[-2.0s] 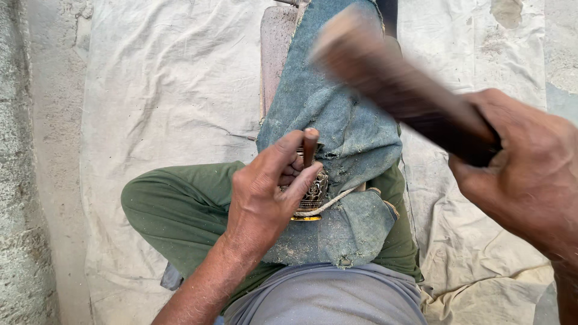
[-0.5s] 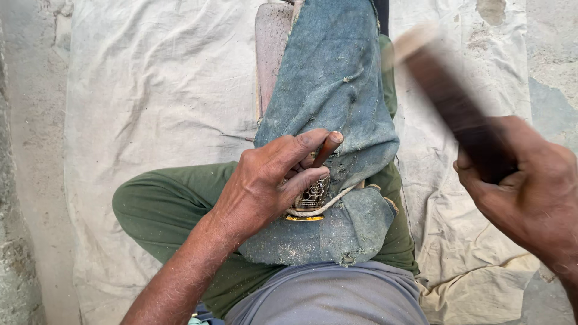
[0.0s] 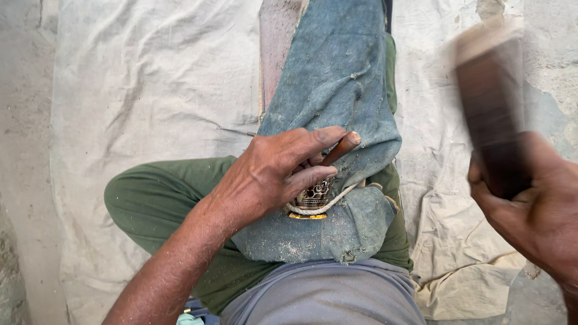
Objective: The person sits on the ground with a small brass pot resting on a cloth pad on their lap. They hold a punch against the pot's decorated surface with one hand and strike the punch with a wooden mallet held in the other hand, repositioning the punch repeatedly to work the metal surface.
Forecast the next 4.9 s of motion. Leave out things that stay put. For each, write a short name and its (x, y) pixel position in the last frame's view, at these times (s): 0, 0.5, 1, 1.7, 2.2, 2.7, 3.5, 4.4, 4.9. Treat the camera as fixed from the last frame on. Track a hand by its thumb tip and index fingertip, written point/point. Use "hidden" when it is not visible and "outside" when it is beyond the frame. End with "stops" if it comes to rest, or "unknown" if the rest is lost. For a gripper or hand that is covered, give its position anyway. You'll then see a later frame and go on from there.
dark wooden mallet: (495, 122) (444, 163) (475, 153) (547, 165) (542, 169) (506, 175) (442, 147) (497, 141) (446, 171)
wooden-handled punch: (338, 152) (341, 157) (345, 159) (349, 163) (351, 151) (356, 142) (354, 149) (358, 148) (360, 154)
left hand: (331, 178)/(344, 131) (333, 179)/(351, 135) (332, 183)/(356, 141) (335, 184)/(364, 143) (341, 176)/(364, 133) (343, 174)/(359, 136) (341, 171)/(363, 130) (348, 175)/(372, 133) (347, 178)/(377, 139)
right hand: (474, 182)/(475, 155) (476, 186)/(490, 164) (467, 181)/(482, 160) (485, 190)/(504, 179) (459, 201)/(472, 189) (432, 205)/(447, 194) (454, 187)/(460, 165) (460, 191)/(466, 169) (453, 202)/(460, 188)

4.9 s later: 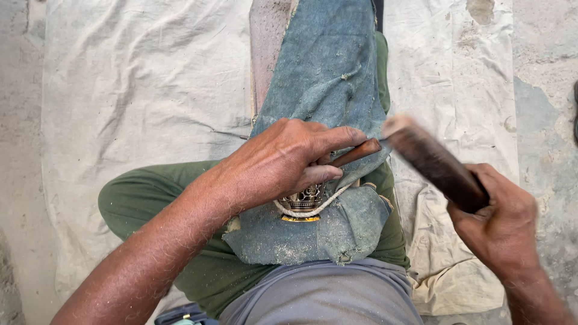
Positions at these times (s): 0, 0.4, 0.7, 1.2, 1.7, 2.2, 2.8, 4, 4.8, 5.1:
dark wooden mallet: (440, 168) (435, 176) (502, 168) (465, 183) (461, 187) (521, 191) (475, 181) (429, 162) (480, 157) (436, 152)
wooden-handled punch: (353, 154) (354, 160) (356, 160) (359, 164) (358, 167) (362, 170) (362, 157) (349, 149) (340, 158) (333, 151)
left hand: (342, 178)/(370, 139) (343, 181)/(374, 141) (340, 185)/(373, 145) (340, 187)/(379, 147) (342, 191)/(385, 154) (343, 191)/(385, 156) (342, 186)/(374, 148) (335, 177)/(364, 134) (329, 184)/(360, 141) (325, 175)/(344, 129)
right hand: (448, 198)/(455, 185) (446, 199)/(455, 180) (442, 200)/(455, 185) (443, 205)/(450, 187) (444, 203)/(453, 196) (450, 207)/(457, 205) (422, 215)/(433, 204) (440, 190)/(447, 172) (453, 178)/(461, 164) (466, 178)/(471, 157)

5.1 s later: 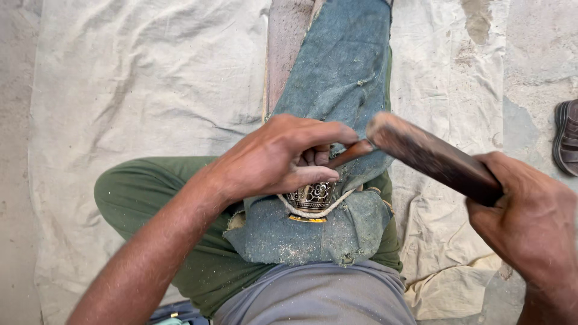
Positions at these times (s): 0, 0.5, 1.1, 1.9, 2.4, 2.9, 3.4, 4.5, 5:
dark wooden mallet: (437, 162) (539, 155) (387, 99) (390, 109) (410, 122) (432, 101) (467, 91) (408, 65) (550, 69)
wooden-handled punch: (347, 155) (282, 154) (298, 151) (308, 153) (311, 154) (313, 155) (317, 155) (305, 147) (289, 163)
left hand: (337, 178)/(360, 134) (307, 166)/(283, 145) (317, 169)/(296, 134) (320, 173)/(304, 135) (320, 176)/(310, 132) (321, 178)/(315, 135) (322, 177)/(319, 135) (318, 170)/(307, 134) (306, 177)/(285, 145)
right hand: (464, 189)/(471, 169) (474, 168)/(528, 95) (480, 123)/(462, 92) (467, 140)/(460, 116) (482, 146)/(479, 119) (481, 151)/(487, 125) (476, 157)/(480, 133) (478, 109)/(477, 85) (472, 97)/(521, 30)

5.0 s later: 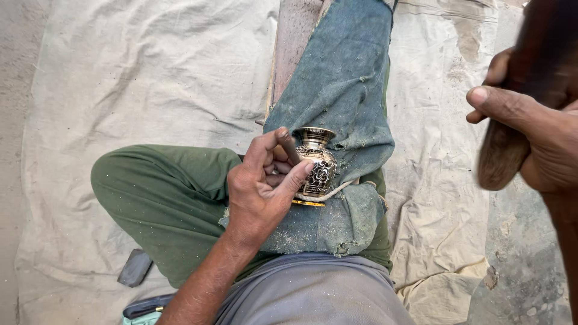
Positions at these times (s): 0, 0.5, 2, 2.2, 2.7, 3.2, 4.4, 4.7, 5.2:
dark wooden mallet: (535, 68) (359, 85) (401, 125) (407, 137) (424, 116) (450, 113) (429, 115) (558, 122) (515, 102)
wooden-handled punch: (291, 150) (292, 150) (308, 151) (310, 152) (314, 152) (316, 152) (301, 151) (297, 151) (313, 160)
left hand: (307, 165)/(288, 132) (312, 166)/(292, 134) (318, 170)/(306, 134) (318, 170)/(310, 132) (320, 170)/(314, 132) (321, 171)/(316, 131) (315, 166)/(301, 134) (314, 170)/(301, 137) (327, 177)/(324, 145)
right hand: (466, 92)/(510, 33) (440, 127)/(411, 76) (453, 155)/(446, 95) (458, 165)/(450, 112) (455, 170)/(463, 109) (475, 182)/(472, 136) (462, 132)/(474, 106) (474, 143)/(498, 144) (462, 174)/(484, 149)

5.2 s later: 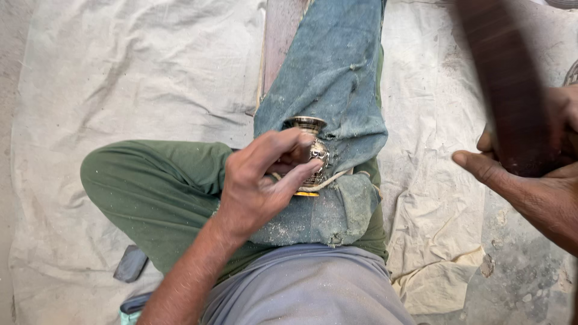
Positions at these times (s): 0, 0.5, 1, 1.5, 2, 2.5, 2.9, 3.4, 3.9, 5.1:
dark wooden mallet: (506, 86) (470, 184) (462, 179) (481, 183) (426, 203) (473, 200) (458, 211) (429, 219) (401, 219) (468, 190)
wooden-handled punch: (303, 149) (347, 157) (347, 158) (349, 159) (349, 162) (352, 165) (352, 168) (351, 173) (349, 183) (324, 132)
left hand: (318, 165)/(313, 133) (336, 178)/(358, 147) (337, 179)/(353, 148) (339, 179)/(366, 144) (336, 180)/(362, 148) (337, 181)/(367, 151) (334, 178)/(366, 153) (337, 184)/(370, 166) (332, 183)/(361, 173) (325, 158)/(334, 121)
right hand: (454, 161)/(476, 135) (410, 232)/(428, 203) (431, 225)/(446, 213) (426, 228)/(449, 218) (427, 239)/(446, 221) (431, 236)/(448, 225) (432, 236)/(449, 224) (421, 248)/(441, 236) (389, 247)/(399, 242) (365, 204)/(386, 184)

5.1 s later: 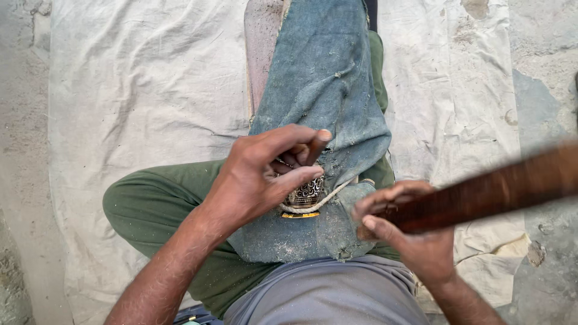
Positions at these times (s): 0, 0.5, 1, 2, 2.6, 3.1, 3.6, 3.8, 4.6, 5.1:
dark wooden mallet: (483, 194) (475, 175) (449, 180) (517, 202) (463, 218) (475, 228) (473, 228) (438, 225) (530, 262) (444, 225)
wooden-handled punch: (315, 150) (346, 163) (346, 160) (349, 168) (350, 176) (347, 178) (346, 178) (346, 180) (349, 182) (350, 185)
left hand: (320, 176)/(324, 137) (334, 183)/(349, 150) (334, 181)/(351, 142) (333, 193)/(362, 156) (329, 192)/(361, 160) (331, 190)/(366, 167) (331, 195)/(369, 172) stops
right hand: (372, 216)/(391, 193) (417, 230)/(432, 207) (437, 228)/(457, 208) (437, 239)/(457, 231) (437, 245)/(458, 237) (432, 248)/(455, 241) (433, 248)/(454, 245) (426, 255)/(447, 245) (430, 243)/(454, 243) (427, 240)/(445, 233)

